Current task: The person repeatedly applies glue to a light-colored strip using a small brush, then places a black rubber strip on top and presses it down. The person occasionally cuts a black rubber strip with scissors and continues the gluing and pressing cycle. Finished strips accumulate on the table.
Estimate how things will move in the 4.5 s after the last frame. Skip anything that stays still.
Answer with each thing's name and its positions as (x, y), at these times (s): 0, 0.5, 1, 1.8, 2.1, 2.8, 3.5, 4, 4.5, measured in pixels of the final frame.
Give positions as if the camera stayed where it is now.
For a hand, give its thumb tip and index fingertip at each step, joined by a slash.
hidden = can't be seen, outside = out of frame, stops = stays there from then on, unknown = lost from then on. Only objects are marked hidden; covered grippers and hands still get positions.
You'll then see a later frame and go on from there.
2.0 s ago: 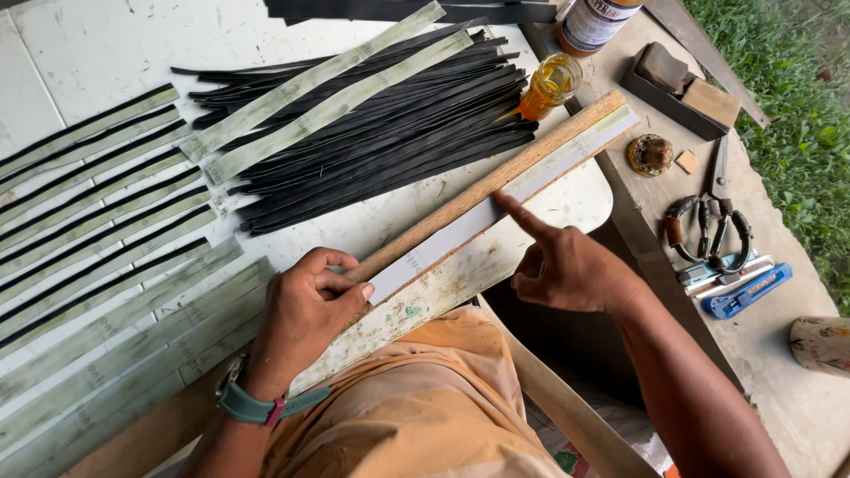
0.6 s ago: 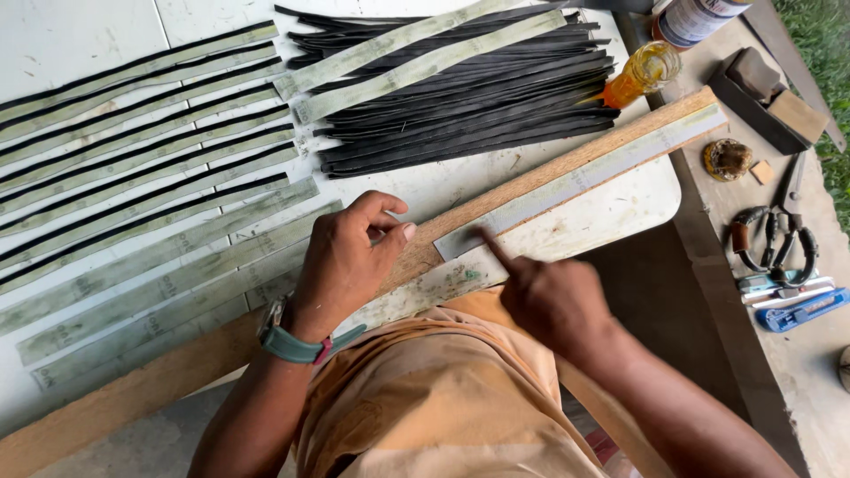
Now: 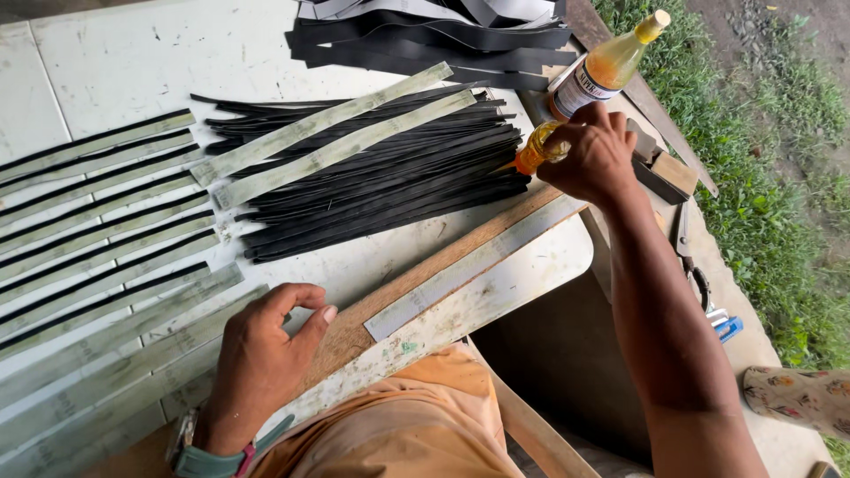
left hand: (330, 310)/(316, 292) (329, 313)/(315, 297) (299, 315)/(285, 295) (290, 323)/(271, 309) (274, 331)/(254, 316) (364, 343)/(354, 317) (362, 346)/(351, 323) (365, 347)/(357, 328) (368, 341)/(352, 315)
right hand: (548, 176)/(551, 153) (548, 172)/(550, 156) (529, 180)/(540, 141) (452, 362)/(427, 262) (419, 381)/(376, 299) (640, 221)/(631, 181) (627, 222)/(621, 188) (594, 254)/(590, 181) (559, 190)/(557, 140)

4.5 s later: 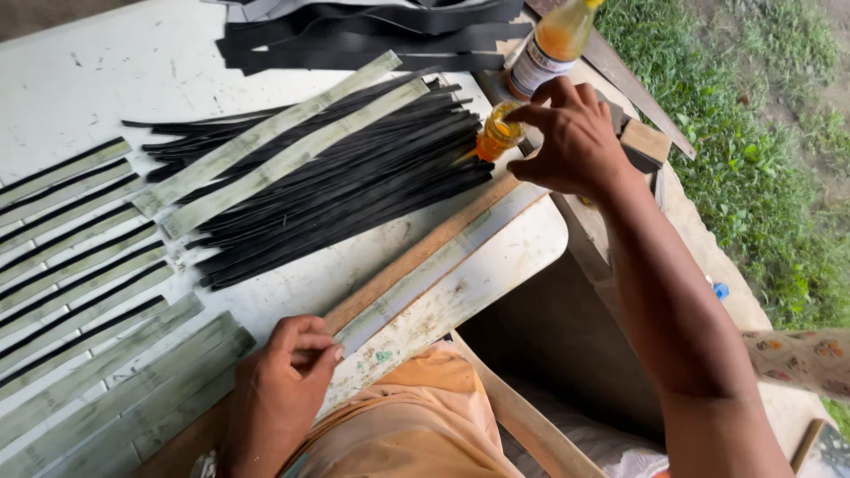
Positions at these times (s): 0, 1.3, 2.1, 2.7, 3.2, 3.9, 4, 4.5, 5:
left hand: (336, 351)/(319, 326) (333, 343)/(317, 322) (337, 329)/(318, 300) (330, 319)/(313, 292) (335, 332)/(317, 304) (333, 331)/(320, 305) (332, 334)/(318, 307) (338, 329)/(318, 304) (335, 326)/(314, 303)
right hand: (522, 176)/(516, 124) (553, 266)/(541, 186) (420, 389)/(383, 293) (387, 391)/(351, 330) (450, 336)/(420, 284) (475, 304)/(455, 258) (490, 288)/(472, 239) (570, 220)/(559, 171) (590, 170)/(589, 158)

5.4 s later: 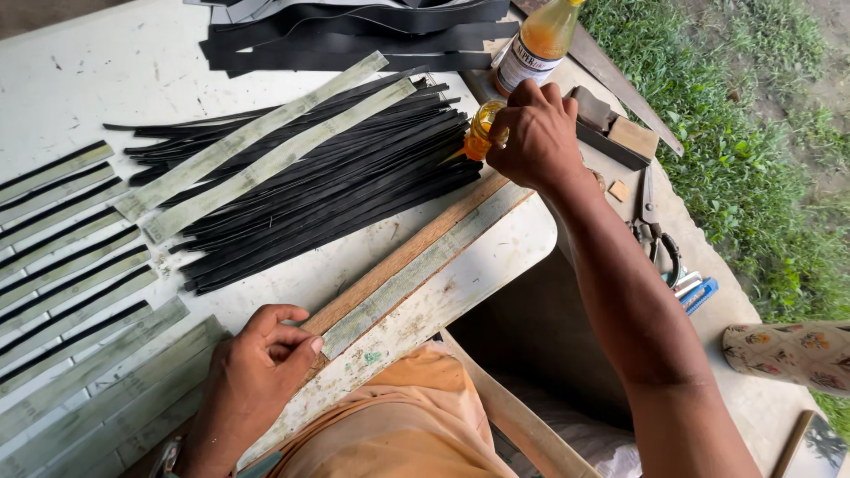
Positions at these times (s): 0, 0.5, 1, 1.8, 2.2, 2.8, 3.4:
pale green-white strip: (445, 248) (445, 248) (445, 248) (445, 248) (445, 239) (442, 255) (486, 231)
left hand: (317, 343)/(302, 316) (320, 340)/(300, 318) (313, 340)/(295, 313) (313, 325)/(291, 304) (310, 322)/(293, 303) (310, 332)/(296, 313) (371, 332)/(348, 286)
right hand: (491, 154)/(491, 144) (601, 176)/(576, 164) (492, 296)/(480, 235) (400, 361)/(354, 313) (392, 355)/(349, 325) (429, 350)/(402, 319) (438, 315)/(416, 216)

